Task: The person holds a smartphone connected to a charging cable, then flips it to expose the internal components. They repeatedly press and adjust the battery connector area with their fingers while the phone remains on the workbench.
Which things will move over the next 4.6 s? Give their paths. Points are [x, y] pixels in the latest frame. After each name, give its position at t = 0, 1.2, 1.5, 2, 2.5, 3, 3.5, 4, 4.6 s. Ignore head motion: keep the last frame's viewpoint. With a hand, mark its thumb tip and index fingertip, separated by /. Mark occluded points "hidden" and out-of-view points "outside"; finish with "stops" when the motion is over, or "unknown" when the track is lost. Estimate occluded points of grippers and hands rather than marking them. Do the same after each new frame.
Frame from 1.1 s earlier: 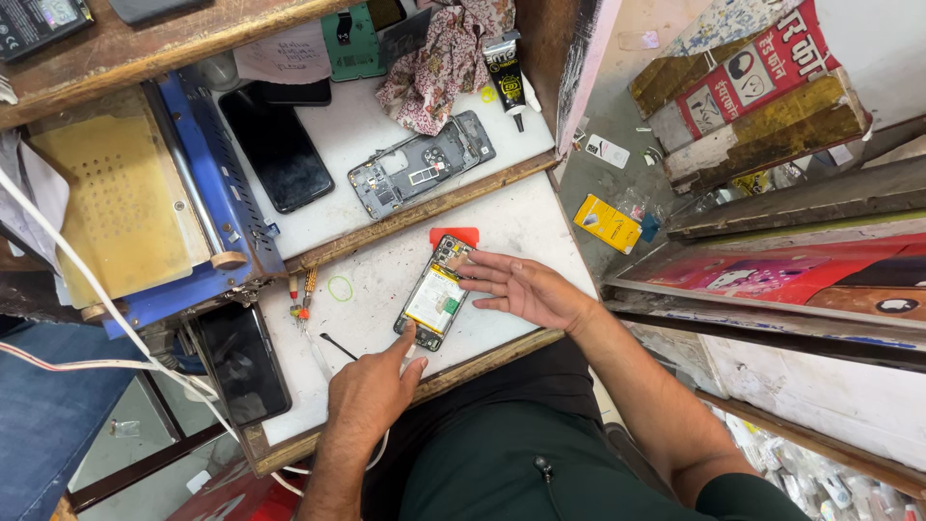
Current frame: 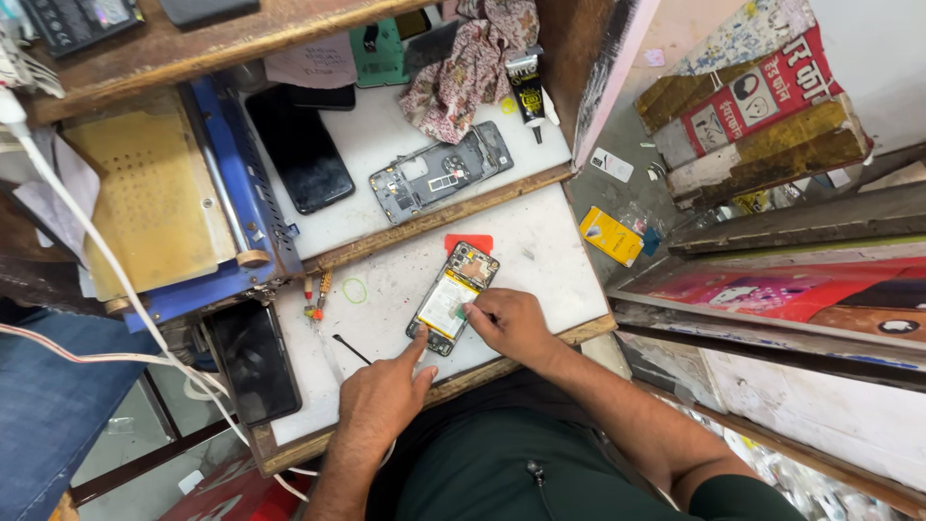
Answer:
right hand: [468, 308]/[475, 315] [460, 320]/[466, 318] [459, 342]/[458, 337] [492, 236]/[466, 238] [457, 228]/[442, 248] [457, 229]/[451, 252] [452, 245]/[451, 270] [496, 233]/[472, 240] [498, 230]/[473, 231]

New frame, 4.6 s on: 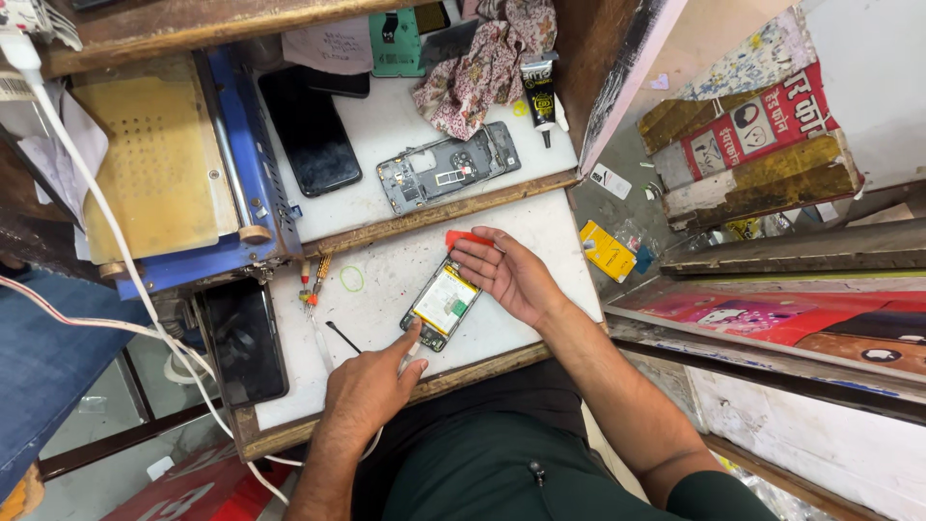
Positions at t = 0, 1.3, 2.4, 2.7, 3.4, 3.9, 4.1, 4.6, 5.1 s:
left hand: [425, 363]/[416, 324] [427, 367]/[418, 323] [420, 369]/[413, 325] [421, 369]/[415, 323] [422, 368]/[414, 322] [412, 367]/[420, 323] [405, 367]/[420, 324] [408, 361]/[420, 325] [415, 365]/[422, 324]
right hand: [498, 231]/[472, 230] [468, 301]/[469, 262] outside [477, 398]/[446, 394] [491, 317]/[485, 306] [434, 370]/[424, 343] [435, 372]/[423, 339] [442, 364]/[431, 333] [440, 353]/[433, 335]

